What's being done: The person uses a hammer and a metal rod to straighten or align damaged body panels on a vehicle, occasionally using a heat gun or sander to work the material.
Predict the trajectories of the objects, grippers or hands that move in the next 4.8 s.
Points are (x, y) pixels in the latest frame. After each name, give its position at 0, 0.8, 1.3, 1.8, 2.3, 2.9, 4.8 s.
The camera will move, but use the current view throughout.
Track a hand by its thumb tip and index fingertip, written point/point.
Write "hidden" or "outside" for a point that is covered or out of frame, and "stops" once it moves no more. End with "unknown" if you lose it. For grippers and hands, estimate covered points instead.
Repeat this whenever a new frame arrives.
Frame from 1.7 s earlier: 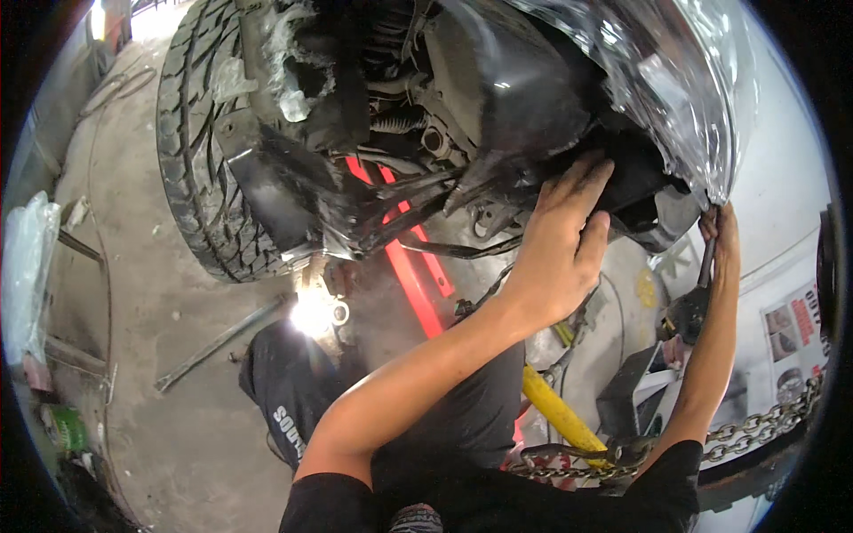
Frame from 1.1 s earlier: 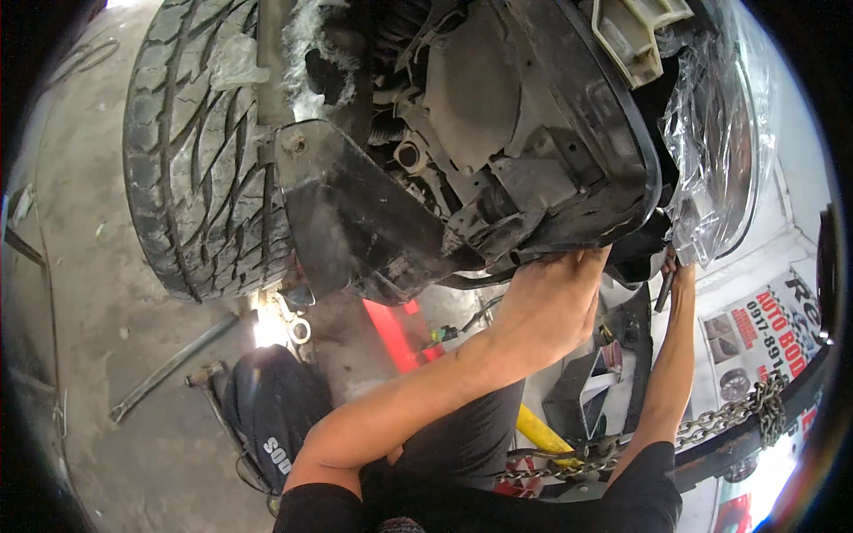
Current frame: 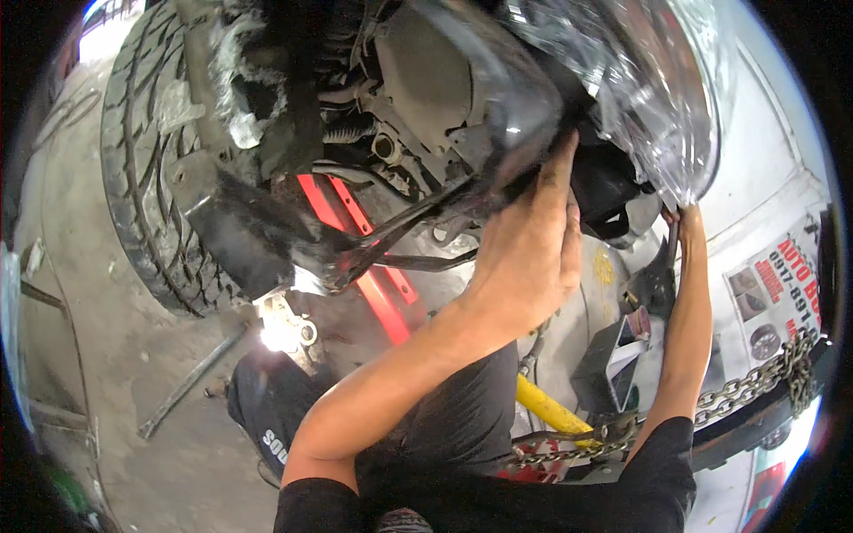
metal-handled hammer: (673, 229) (665, 209) (667, 214) (670, 220) (665, 204) (665, 201) (690, 357)
left hand: (569, 207)/(563, 134) (585, 178)/(578, 183) (571, 198)/(552, 160) (581, 198)/(555, 144) (619, 255)/(646, 231) (659, 212)/(657, 187) (563, 440)/(575, 411)

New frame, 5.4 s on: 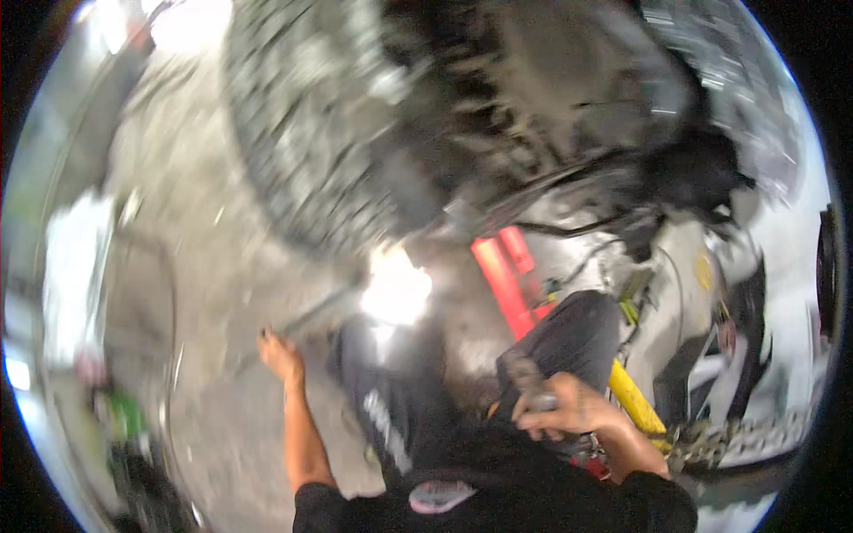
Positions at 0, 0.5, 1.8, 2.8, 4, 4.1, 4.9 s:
metal-handled hammer: (536, 394) (578, 373) (771, 345) (766, 254) (740, 268) (740, 267) (746, 276)
long metal rod with flared end: (296, 326) (300, 310) hidden hidden (755, 82) (761, 91) (759, 76)
left hand: (283, 336)/(271, 326) (296, 308)/(294, 296) unknown
right hand: (524, 421)/(521, 415) (563, 390)/(567, 401) (774, 321)/(767, 328) (764, 237)/(752, 239) (740, 252)/(725, 252) stops

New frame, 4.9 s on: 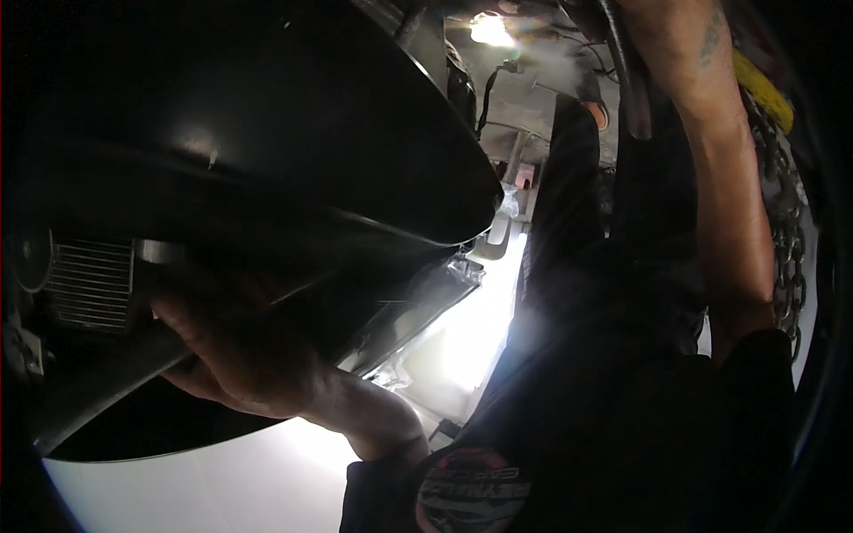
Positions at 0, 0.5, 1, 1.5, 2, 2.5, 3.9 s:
metal-handled hammer: (617, 33) (609, 27) (603, 18) outside outside outside (592, 52)
long metal rod with flared end: (180, 344) (158, 285) (109, 289) (101, 346) (85, 250) (99, 292) (140, 296)
left hand: (169, 302)/(168, 279) (88, 261)/(42, 273) (68, 292)/(29, 318) unknown
right hand: outside outside outside (428, 16)/outside outside outside outside

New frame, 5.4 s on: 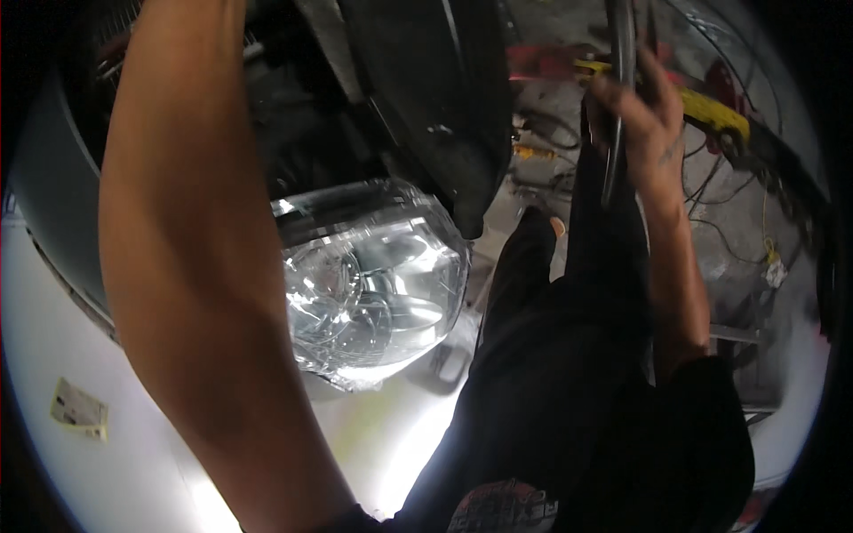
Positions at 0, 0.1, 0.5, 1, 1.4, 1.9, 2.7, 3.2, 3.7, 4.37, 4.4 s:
metal-handled hammer: (622, 73) (658, 177) (583, 248) (555, 209) (545, 212) (544, 211) (552, 207) (551, 206) (541, 209) (541, 197) (543, 197)
right hand: (605, 83)/(605, 45) (623, 192)/(634, 140) (577, 253)/(578, 227) (553, 209)/(556, 188) (546, 213)/(547, 191) (544, 212)/(547, 190) (551, 209)/(546, 200) (549, 202)/(549, 185) (541, 202)/(542, 187) (542, 197)/(545, 178) (542, 197)/(545, 178)

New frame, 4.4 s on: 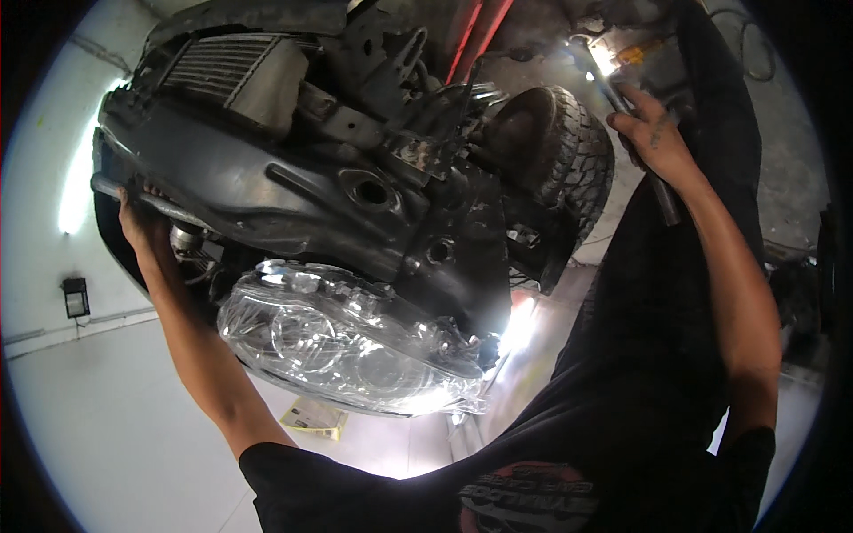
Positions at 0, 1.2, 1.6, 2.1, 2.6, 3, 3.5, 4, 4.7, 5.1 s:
metal-handled hammer: (625, 113) (636, 106) (646, 102) (645, 99) (651, 106) (646, 103) (641, 107) (642, 107) (688, 128) (580, 188)
long metal rod with flared end: (157, 204) (131, 205) (145, 215) (149, 233) (168, 219) (162, 227) (157, 229) (165, 227) (182, 193) (190, 163)
left hand: (121, 186)/(141, 170) (58, 174)/(70, 171) (66, 193)/(84, 174) (85, 213)/(108, 194) (107, 207)/(130, 187) (106, 214)/(127, 201) (106, 216)/(128, 206) (116, 212)/(134, 201) (126, 186)/(151, 171) (129, 167)/(157, 153)
right hand: (615, 114)/(615, 82) (627, 106)/(624, 82) (632, 92)/(629, 78) (633, 94)/(627, 79) (634, 96)/(624, 75) (632, 94)/(618, 73) (625, 93)/(620, 69) (628, 91)/(620, 74) (665, 98)/(662, 74) (566, 259)/(597, 172)

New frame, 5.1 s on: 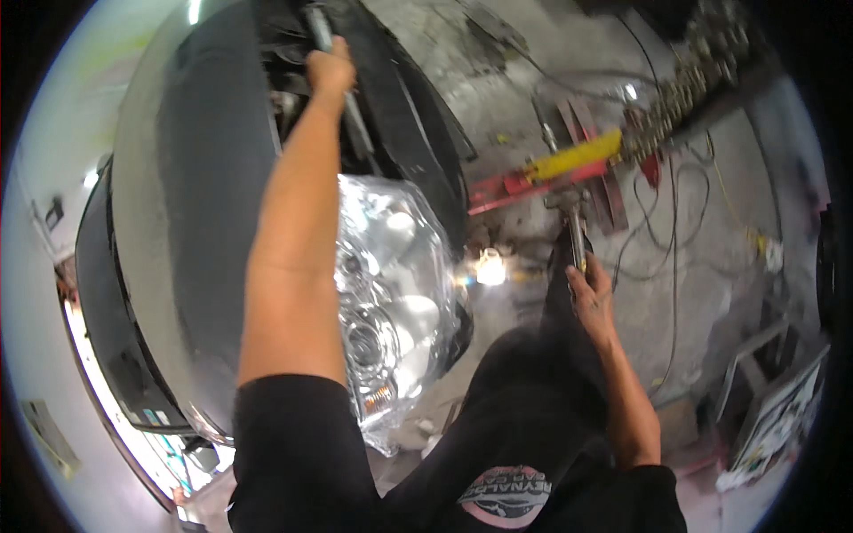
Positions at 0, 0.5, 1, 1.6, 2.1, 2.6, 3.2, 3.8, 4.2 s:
metal-handled hammer: (577, 247) outside outside outside outside outside (452, 1) outside (623, 96)
long metal rod with flared end: (341, 87) (359, 68) (366, 73) (359, 72) (357, 72) (356, 74) (359, 66) (436, 38) (522, 21)
left hand: (346, 29)/(341, 51) (367, 55)/(362, 67) (374, 63)/(368, 68) (372, 57)/(371, 62) (364, 65)/(365, 72) (366, 67)/(366, 75) (368, 48)/(363, 65) unknown
right hand: (573, 259)/(574, 250) outside outside outside outside outside (437, 6)/(438, 8) (435, 6)/(427, 1) (600, 123)/(600, 103)

